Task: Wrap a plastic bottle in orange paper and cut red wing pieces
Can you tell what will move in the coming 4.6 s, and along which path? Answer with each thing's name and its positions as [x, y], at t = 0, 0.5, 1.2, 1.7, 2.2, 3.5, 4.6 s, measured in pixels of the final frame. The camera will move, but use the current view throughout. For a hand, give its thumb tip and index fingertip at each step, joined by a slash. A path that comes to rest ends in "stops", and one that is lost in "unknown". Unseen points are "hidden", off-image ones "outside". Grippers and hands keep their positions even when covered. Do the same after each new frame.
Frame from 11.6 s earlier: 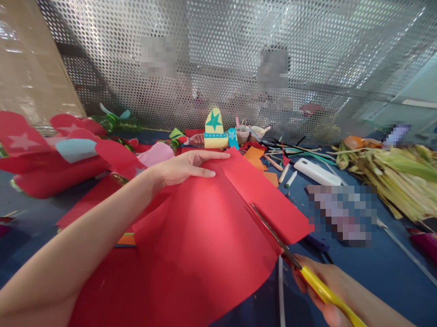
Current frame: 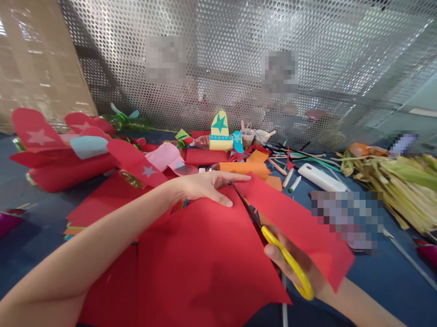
yellow-handled scissors: hidden [271, 243] [290, 186] [285, 185] stops
large red paper sheet: [205, 263] [204, 264] [207, 262] [208, 260] [171, 250] [179, 220] [179, 220]
red paper strip: [295, 223] [281, 208] [274, 222] [274, 222] [280, 208] [260, 258] [269, 264]
left hand: [234, 210]/[253, 180] [234, 214]/[252, 183] [224, 220]/[249, 191] [226, 211]/[249, 189] [203, 189]/[217, 183] [246, 222]/[250, 216] [262, 316]/[271, 272]

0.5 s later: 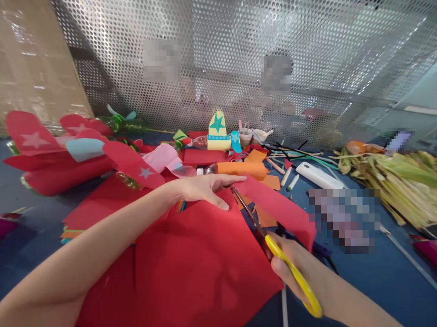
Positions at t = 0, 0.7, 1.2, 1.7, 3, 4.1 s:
yellow-handled scissors: [269, 243] [287, 185] [283, 184] stops
large red paper sheet: [201, 265] [204, 263] [205, 260] [169, 252] [176, 221] [176, 221]
red paper strip: [279, 207] [272, 221] [272, 221] [277, 207] [258, 257] [268, 263]
left hand: [232, 214]/[250, 183] [222, 221]/[247, 191] [224, 211]/[247, 189] [201, 190]/[215, 184] [245, 221]/[248, 216] [261, 315]/[269, 271]
right hand: [260, 261]/[257, 252] [286, 187]/[296, 193] [270, 208]/[265, 193] [282, 205]/[272, 205] [303, 294]/[310, 295] unknown

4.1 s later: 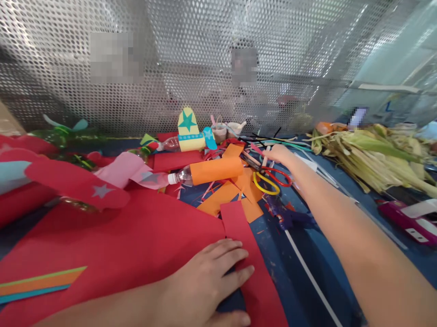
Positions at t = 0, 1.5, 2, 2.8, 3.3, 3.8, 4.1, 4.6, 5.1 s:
red paper strip: [253, 263] [248, 251] [250, 259] [265, 281] stops
cream marker pen: hidden [269, 271] [277, 249] [262, 220] [261, 226] [259, 228] [258, 227] [260, 221] [265, 219]
left hand: [248, 325]/[254, 272] [242, 268]/[237, 279] [246, 276]/[232, 244] [252, 319]/[251, 269] [252, 316]/[246, 255] stops

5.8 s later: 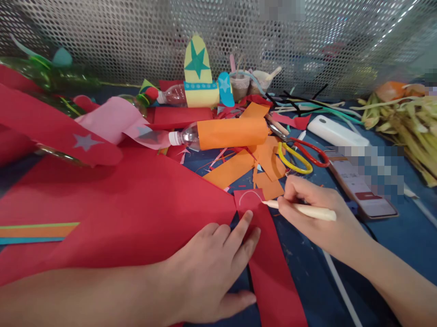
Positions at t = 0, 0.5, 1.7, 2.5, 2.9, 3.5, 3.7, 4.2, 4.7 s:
red paper strip: [273, 262] [275, 262] [272, 231] [246, 272] [258, 265] [271, 259] stops
cream marker pen: [299, 209] [321, 188] [327, 175] [273, 193] [282, 190] [279, 206] [279, 206] [280, 206] [275, 210]
right hand: [282, 199]/[298, 211] [308, 171]/[299, 176] [328, 151]/[300, 173] [259, 205]/[263, 200] [263, 199]/[266, 199] [266, 200]/[268, 201] [262, 198]/[268, 204] [263, 197]/[274, 204] [261, 202]/[270, 211]

